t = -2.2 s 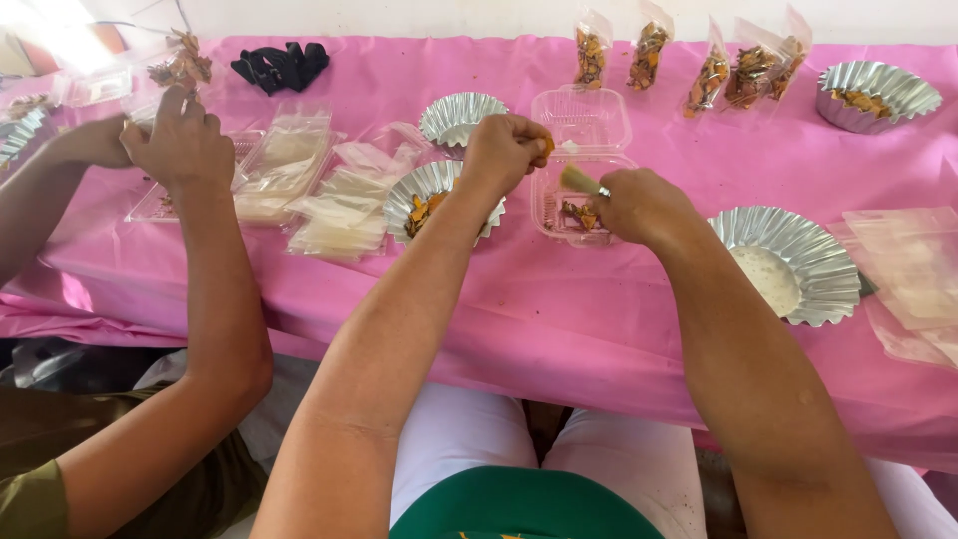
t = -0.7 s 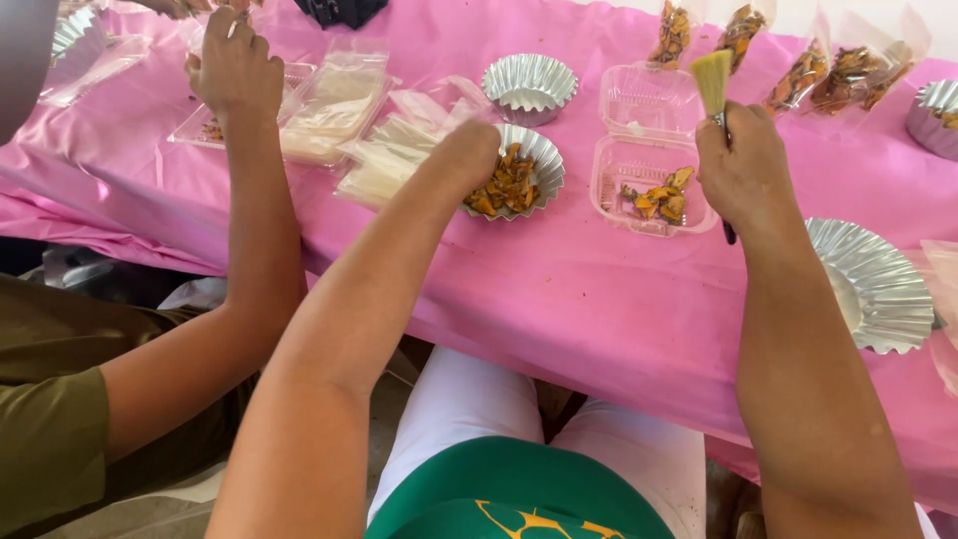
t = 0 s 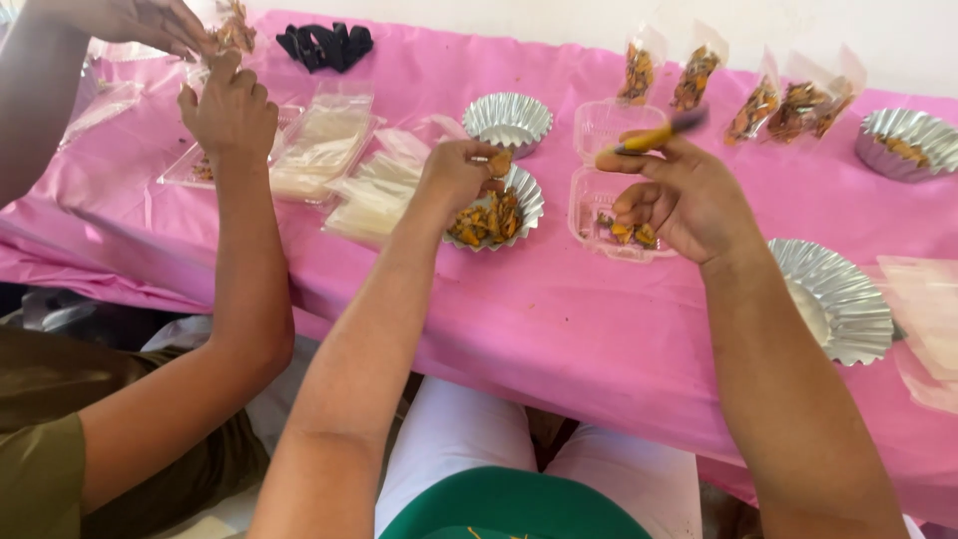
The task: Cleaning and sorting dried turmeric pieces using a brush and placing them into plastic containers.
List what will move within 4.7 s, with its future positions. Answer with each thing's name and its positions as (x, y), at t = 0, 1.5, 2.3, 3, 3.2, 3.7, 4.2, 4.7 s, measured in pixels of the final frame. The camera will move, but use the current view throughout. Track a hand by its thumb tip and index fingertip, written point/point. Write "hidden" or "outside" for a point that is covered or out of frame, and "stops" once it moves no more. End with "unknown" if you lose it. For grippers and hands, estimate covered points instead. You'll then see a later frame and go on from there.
yellow-handled brush: (653, 138) (669, 174) (676, 167) (656, 176) (649, 184) (642, 186) (624, 198) (680, 169)
dried turmeric piece: (498, 163) (589, 168) (597, 171) hidden hidden hidden hidden hidden
left hand: (490, 169)/(495, 150) (582, 175)/(581, 155) (585, 176)/(590, 157) (478, 203)/(488, 200) (477, 235)/(479, 230) (468, 188)/(478, 186) (538, 192)/(551, 187) (559, 184)/(565, 185)
right hand: (646, 163)/(629, 140) (636, 153)/(645, 129) (638, 152)/(639, 135) (638, 169)/(636, 151) (635, 151)/(640, 162) (621, 180)/(622, 158) (579, 192)/(567, 180) (635, 160)/(626, 151)

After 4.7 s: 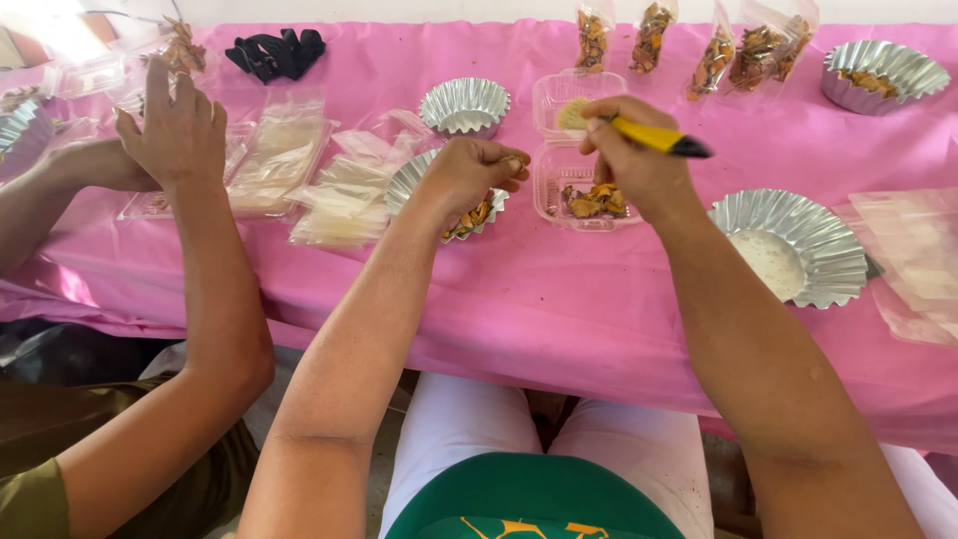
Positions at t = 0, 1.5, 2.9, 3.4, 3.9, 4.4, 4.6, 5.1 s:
yellow-handled brush: (638, 132) (659, 122) (611, 143) (624, 130) (624, 123) (660, 108) (651, 113) (642, 117)
left hand: (521, 163)/(529, 164) (429, 208)/(439, 213) (539, 150)/(554, 151) (534, 140)/(539, 139) (527, 137)/(532, 132) (533, 176)/(578, 144) (494, 177)/(505, 155) (427, 203)/(440, 209)
right hand: (592, 129)/(582, 121) (615, 117)/(603, 115) (550, 166)/(555, 135) (579, 117)/(577, 97) (574, 119)/(563, 122) (621, 97)/(617, 88) (617, 101)/(611, 95) (612, 105)/(608, 101)

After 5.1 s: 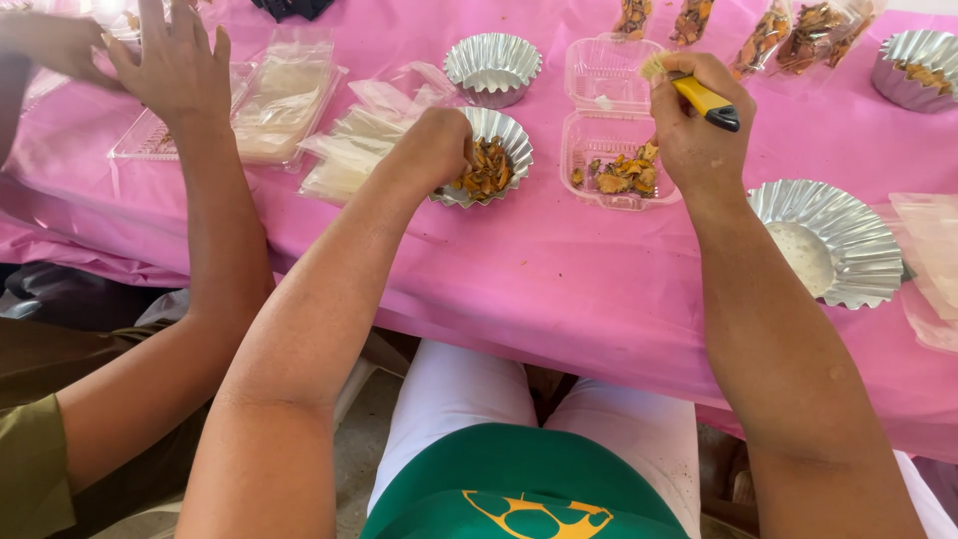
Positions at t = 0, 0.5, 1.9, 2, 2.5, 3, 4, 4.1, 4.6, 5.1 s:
yellow-handled brush: (692, 91) (681, 96) (686, 91) (703, 87) (690, 93) (666, 100) (683, 94) (711, 86) (689, 92) (733, 79)
dried turmeric piece: hidden hidden (551, 98) (558, 103) (556, 106) (561, 114) (563, 120) (562, 113) (571, 109) hidden
left hand: (446, 167)/(459, 173) (458, 136)/(462, 141) (547, 94)/(550, 91) (554, 99)/(559, 96) (552, 103)/(555, 97) (556, 105)/(556, 97) (566, 104)/(568, 95) (557, 108)/(570, 96) (567, 98)/(578, 86) (585, 159)/(594, 159)
right hand: (660, 76)/(657, 70) (647, 84)/(641, 77) (641, 73)/(628, 109) (666, 53)/(634, 101) (647, 70)/(629, 82) (626, 83)/(611, 80) (640, 79)/(638, 107) (662, 67)/(647, 85) (634, 89)/(624, 116) (685, 64)/(667, 87)

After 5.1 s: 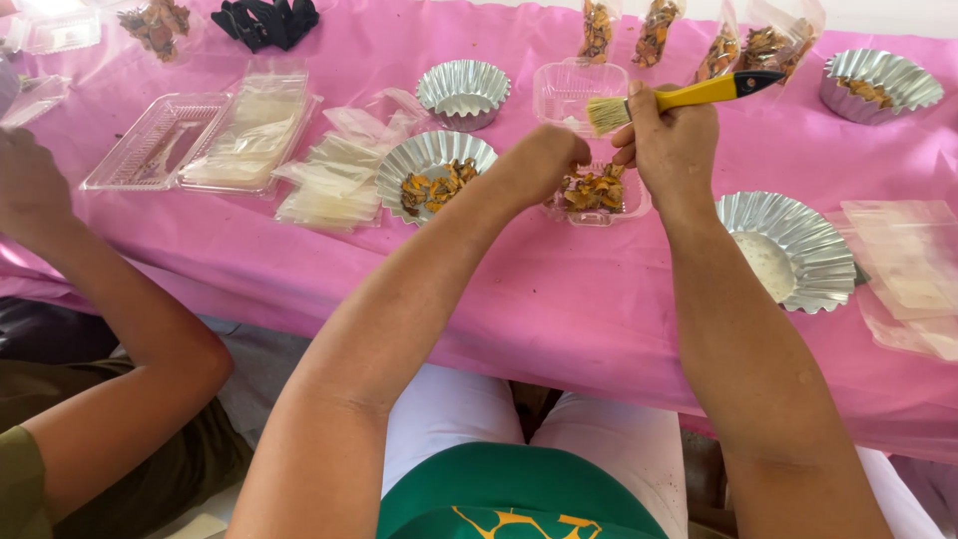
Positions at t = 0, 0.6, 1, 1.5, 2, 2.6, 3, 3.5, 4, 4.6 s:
yellow-handled brush: (683, 97) (674, 99) (664, 104) (659, 106) (656, 106) (618, 123) (636, 114) (643, 111) (667, 102) (649, 109)
dried turmeric piece: hidden hidden hidden hidden hidden (511, 134) (523, 126) (529, 139) (536, 154) hidden
left hand: (553, 176)/(561, 175) (443, 176)/(450, 169) (441, 187)/(454, 195) (457, 202)/(460, 203) (447, 197)/(457, 198) (517, 142)/(513, 134) (524, 135)/(526, 127) (543, 167)/(540, 135) (527, 159)/(533, 101) (480, 168)/(458, 179)
right hand: (637, 85)/(623, 106) (624, 85)/(616, 111) (616, 93)/(610, 116) (611, 94)/(606, 117) (612, 95)/(604, 118) (574, 115)/(564, 140) (588, 113)/(582, 142) (595, 102)/(581, 132) (621, 89)/(612, 109) (608, 99)/(618, 142)

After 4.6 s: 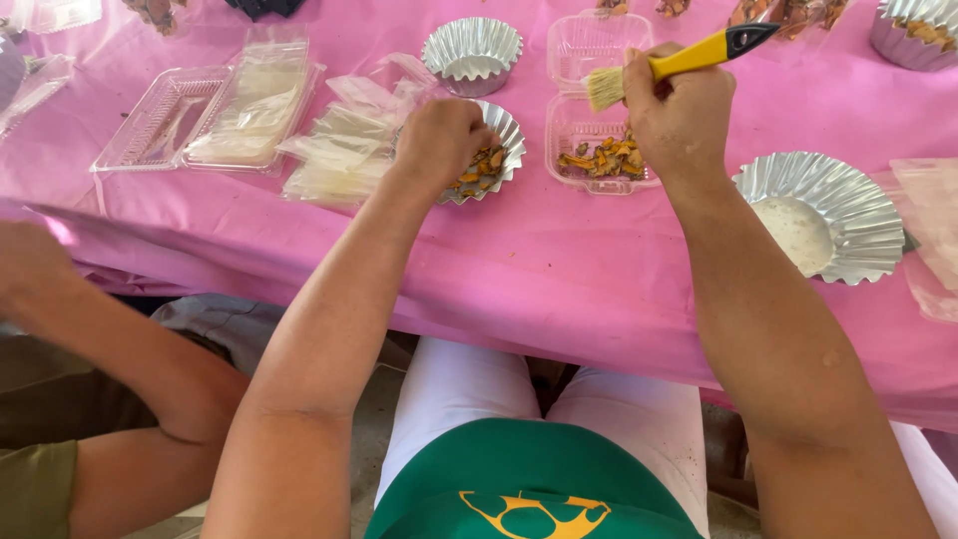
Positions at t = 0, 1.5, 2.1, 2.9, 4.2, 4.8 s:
yellow-handled brush: (678, 61) (642, 90) (648, 83) (631, 91) (647, 81) (648, 79)
dried turmeric piece: hidden (520, 130) (537, 140) hidden hidden hidden
left hand: (493, 136)/(470, 148) (519, 132)/(521, 124) (532, 141)/(507, 33) (484, 164)/(490, 173) (415, 158)/(456, 136) (416, 169)/(444, 171)
right hand: (632, 52)/(643, 101) (579, 86)/(568, 74) (592, 98)/(582, 117) (579, 99)/(565, 119) (594, 85)/(583, 94) (588, 84)/(583, 94)

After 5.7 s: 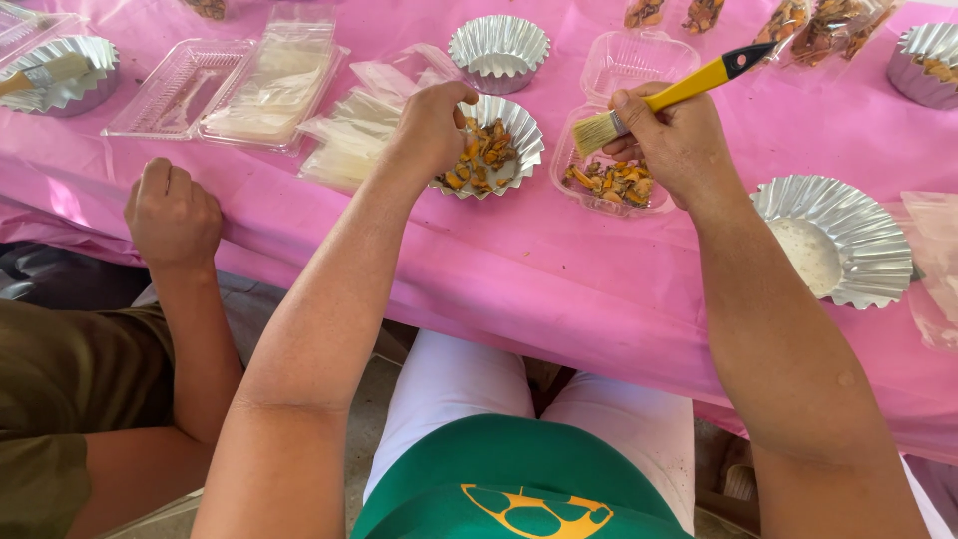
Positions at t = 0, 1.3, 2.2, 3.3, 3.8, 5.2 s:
yellow-handled brush: (671, 96) (629, 133) (642, 148) (686, 105) (676, 110) (674, 94)
left hand: (456, 142)/(474, 101) (554, 130)/(522, 15) (528, 129)/(533, 118) (480, 134)/(493, 135) (464, 138)/(491, 139) (530, 123)/(541, 53)
right hand: (613, 96)/(609, 110) (568, 145)/(555, 139) (582, 149)/(569, 142) (640, 93)/(635, 80) (633, 98)/(622, 86) (636, 76)/(616, 92)

